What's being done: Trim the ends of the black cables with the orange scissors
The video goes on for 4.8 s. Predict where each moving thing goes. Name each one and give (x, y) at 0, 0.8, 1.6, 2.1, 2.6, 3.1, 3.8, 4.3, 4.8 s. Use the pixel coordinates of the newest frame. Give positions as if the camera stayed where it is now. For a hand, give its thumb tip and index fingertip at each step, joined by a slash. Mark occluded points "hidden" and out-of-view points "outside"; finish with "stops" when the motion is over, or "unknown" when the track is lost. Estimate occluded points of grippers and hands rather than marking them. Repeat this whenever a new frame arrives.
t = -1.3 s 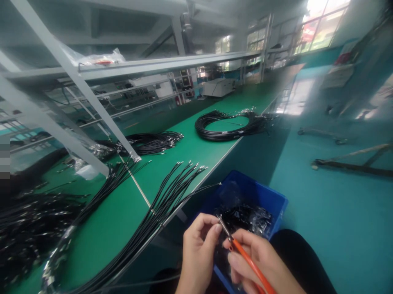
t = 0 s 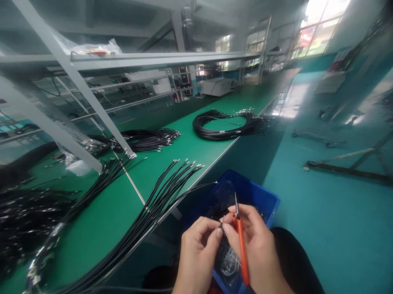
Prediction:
orange scissors: (240, 230) (238, 247) (240, 256) (249, 243) (258, 231) (258, 220) (262, 223) (255, 216) (241, 229)
black cable: (220, 225) (210, 222) (211, 223) (225, 234) (149, 213) hidden hidden hidden hidden
black cable: hidden hidden hidden hidden hidden (226, 199) (234, 226) (230, 223) (223, 223)
left hand: (223, 229)/(227, 235) (210, 225)/(213, 233) (211, 225)/(216, 231) (219, 238)/(226, 240) (151, 220)/(153, 223) (218, 202)/(224, 201) (232, 231)/(239, 233) (227, 233)/(233, 235) (222, 222)/(224, 231)
right hand: (226, 220)/(231, 211) (234, 262)/(225, 252) (235, 276)/(229, 260) unknown

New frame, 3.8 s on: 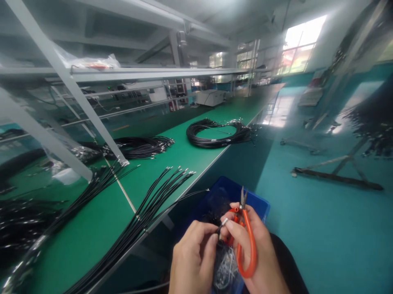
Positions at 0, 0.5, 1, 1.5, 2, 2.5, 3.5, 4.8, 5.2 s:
orange scissors: (244, 225) (238, 219) (225, 232) (225, 228) (224, 227) (220, 237) (213, 252) (215, 247) (226, 246)
black cable: (219, 229) (216, 226) (209, 226) (204, 229) (205, 230) (205, 229) (194, 223) (200, 225) (202, 223)
left hand: (218, 234)/(224, 235) (213, 236)/(219, 238) (208, 225)/(211, 234) (201, 228)/(201, 234) (207, 236)/(209, 237) (209, 234)/(206, 241) (198, 227)/(195, 227) (203, 228)/(202, 231) (203, 228)/(203, 232)
right hand: (226, 217)/(233, 207) (221, 218)/(227, 206) (210, 225)/(216, 214) (212, 223)/(215, 215) (212, 223)/(213, 217) (212, 228)/(214, 218) (196, 262)/(199, 256) (203, 250)/(207, 252) (211, 257)/(216, 243)

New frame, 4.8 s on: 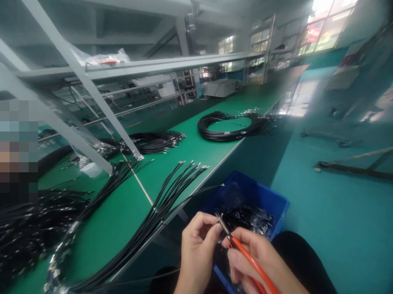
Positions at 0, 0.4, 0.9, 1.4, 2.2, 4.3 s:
orange scissors: (237, 245) (248, 245) (259, 232) (259, 233) (255, 251) (264, 240)
black cable: (218, 220) (221, 219) (230, 227) (235, 233) (222, 226) (150, 219)
left hand: (222, 224)/(221, 228) (221, 224)/(222, 228) (228, 230)/(233, 234) (229, 235)/(235, 244) (224, 231)/(220, 236) (152, 221)/(151, 226)
right hand: (224, 248)/(227, 249) (232, 255)/(237, 240) (241, 223)/(245, 214) (242, 222)/(244, 215) (251, 265)/(240, 250) (264, 241)/(251, 224)

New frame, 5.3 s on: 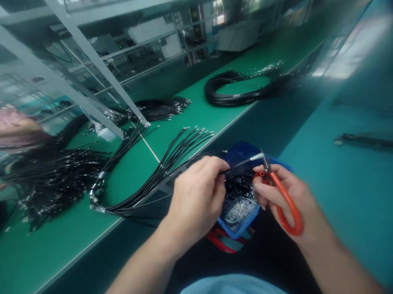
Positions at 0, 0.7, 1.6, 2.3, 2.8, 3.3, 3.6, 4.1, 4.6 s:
orange scissors: (274, 186) (253, 176) (242, 184) (235, 183) (236, 183) (241, 181) (237, 186) (228, 187) (223, 195)
black cable: (236, 167) (229, 179) (220, 181) (210, 177) (215, 181) (216, 180) (216, 181) (215, 179) (207, 172)
left hand: (223, 176)/(231, 175) (228, 186)/(224, 192) (216, 176)/(218, 185) (207, 177)/(213, 176) (216, 185)/(217, 191) (217, 185)/(214, 191) (218, 185)/(214, 192) (216, 183)/(213, 190) (210, 176)/(209, 178)
right hand: (253, 183)/(256, 171) (236, 168)/(245, 159) (224, 181)/(228, 174) (222, 177)/(227, 173) (223, 177)/(223, 174) (221, 177)/(232, 168) (221, 178)/(230, 168) (224, 185)/(222, 178) (208, 195)/(210, 194)

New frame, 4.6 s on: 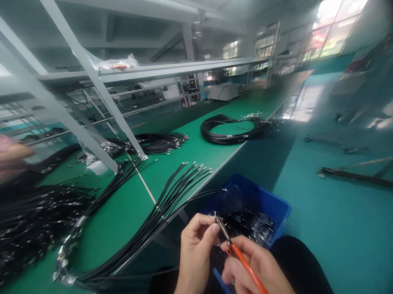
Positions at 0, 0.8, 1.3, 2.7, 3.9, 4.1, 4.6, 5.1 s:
orange scissors: (238, 252) (240, 252) (237, 245) (245, 232) (270, 224) (269, 224) (270, 225) (265, 224)
black cable: (216, 220) (216, 219) (219, 222) (223, 225) hidden hidden hidden hidden
black cable: hidden hidden hidden hidden (177, 200) (237, 211) (241, 224) (240, 229)
left hand: (220, 225)/(219, 228) (219, 223)/(218, 226) (224, 225)/(222, 229) (223, 229)/(223, 236) (178, 203)/(179, 201) (222, 212)/(227, 208) (237, 229)/(241, 233) (242, 235)/(241, 242)
right hand: (222, 253)/(222, 250) (227, 254)/(228, 255) (224, 243)/(226, 248) (229, 227)/(236, 214) (253, 217)/(259, 205) (252, 214)/(256, 205) (250, 218)/(258, 205) (248, 218)/(252, 207)

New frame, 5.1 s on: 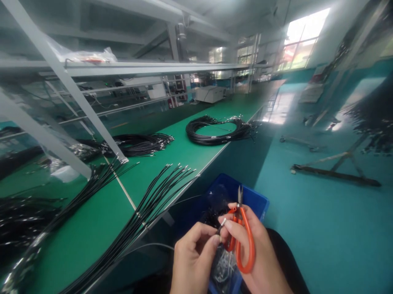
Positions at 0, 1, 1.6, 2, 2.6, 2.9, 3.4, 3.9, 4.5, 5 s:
orange scissors: (241, 221) (228, 226) (227, 223) (227, 232) (215, 234) (221, 250) (213, 246) (217, 248) (227, 239) (229, 230)
black cable: (219, 229) (208, 229) (209, 229) (207, 228) (205, 228) (193, 220) (199, 221) (198, 219) (204, 221) (210, 228)
left hand: (221, 235)/(220, 242) (204, 224)/(204, 230) (212, 235)/(209, 243) (209, 232)/(205, 240) (208, 233)/(205, 242) (194, 224)/(194, 227) (202, 225)/(202, 228) (201, 222)/(201, 225) (205, 226)/(206, 230) (209, 232)/(212, 239)
right hand: (226, 217)/(231, 206) (215, 221)/(218, 212) (210, 216)/(220, 204) (212, 223)/(220, 212) (214, 230)/(209, 221) (206, 253)/(208, 240) (198, 251)/(201, 245) (204, 252)/(206, 252) (210, 247)/(217, 233) (212, 225)/(221, 214)

